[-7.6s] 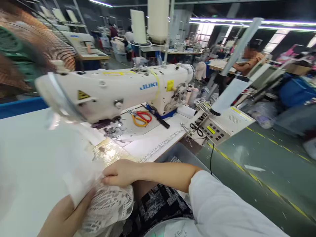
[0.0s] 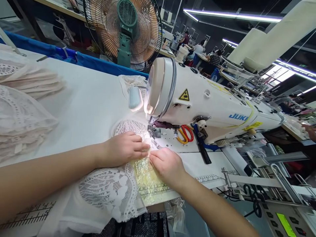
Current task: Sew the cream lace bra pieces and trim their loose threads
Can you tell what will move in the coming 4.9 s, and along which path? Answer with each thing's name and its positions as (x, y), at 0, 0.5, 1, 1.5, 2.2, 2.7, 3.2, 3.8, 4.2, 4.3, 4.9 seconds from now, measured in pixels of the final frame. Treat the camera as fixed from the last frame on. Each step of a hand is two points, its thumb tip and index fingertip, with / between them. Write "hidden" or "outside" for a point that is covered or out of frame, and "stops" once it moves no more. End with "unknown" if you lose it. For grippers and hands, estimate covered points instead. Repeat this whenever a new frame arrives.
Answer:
cream lace bra piece: (116, 171) (118, 161) (119, 151) (119, 145) (114, 148) (117, 146) (129, 150) (133, 153) (133, 153) (133, 151) (138, 147)
left hand: (139, 155)/(148, 160) (142, 143)/(147, 147) (139, 133)/(145, 138) unknown
right hand: (152, 158)/(151, 161) (147, 153)/(150, 148) (145, 151)/(148, 143) (149, 153)/(151, 145) (156, 154)/(154, 153) (123, 194)/(123, 165) (148, 159)/(147, 164) (151, 157)/(148, 151) (152, 155)/(150, 148) (152, 153)/(150, 146) (159, 165)/(150, 154)

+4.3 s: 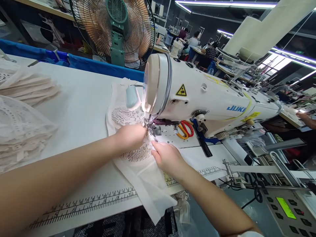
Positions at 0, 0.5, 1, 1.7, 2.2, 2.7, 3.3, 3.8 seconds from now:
cream lace bra piece: (135, 150) (138, 146) (136, 140) (137, 133) (133, 129) (133, 123) (132, 120) (132, 116)
left hand: (138, 137)/(144, 133) (140, 149)/(138, 133) (134, 150)/(136, 121) (137, 133)/(138, 118) (147, 168)/(151, 149) (144, 158)/(150, 143) (148, 162)/(149, 158) (144, 148)/(148, 148)
right hand: (153, 151)/(151, 143) (161, 161)/(151, 152) (161, 157)/(150, 141) (162, 157)/(152, 143) (167, 163)/(156, 162) (166, 159)/(155, 156) (163, 157)/(153, 151) (163, 159)/(151, 139)

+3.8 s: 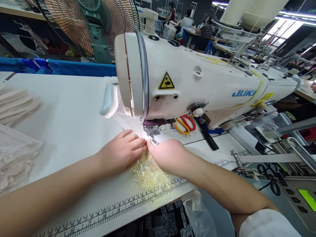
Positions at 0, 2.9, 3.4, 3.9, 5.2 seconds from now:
cream lace bra piece: (126, 118) (115, 99) stops
cream lace bra piece: (14, 145) hidden hidden (108, 211) (125, 180)

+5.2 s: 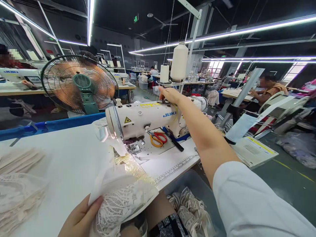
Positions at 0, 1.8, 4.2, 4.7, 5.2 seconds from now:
cream lace bra piece: (121, 201) (132, 216) (143, 201) (144, 201) (134, 195)
right hand: (157, 86)/(160, 101) (140, 183)/(143, 189) unknown

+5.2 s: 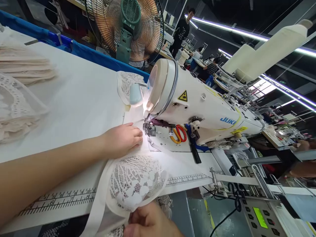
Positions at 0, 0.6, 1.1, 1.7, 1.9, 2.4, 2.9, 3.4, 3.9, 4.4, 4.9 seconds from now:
cream lace bra piece: (132, 184) (122, 174) (114, 171) (114, 166) (114, 163) (110, 165) (110, 167) (111, 155) (112, 145) (110, 135) (108, 131)
left hand: (138, 144)/(139, 145) (143, 147)/(140, 149) (146, 150)/(142, 145) (139, 146)/(141, 133) (134, 143)/(139, 133) (127, 160)/(141, 159) (132, 168)/(146, 158) (134, 152)/(142, 150) (134, 135)/(141, 138) (132, 125)/(139, 128) (124, 132)/(122, 136)
right hand: outside/(122, 228) (117, 205)/(102, 181) (111, 183)/(113, 181) (124, 161)/(114, 170) (129, 175)/(120, 165) (150, 151)/(147, 152) (149, 157)/(147, 160) (148, 156)/(144, 153) (146, 150)/(143, 147) (146, 150)/(141, 143) (145, 164)/(141, 159)

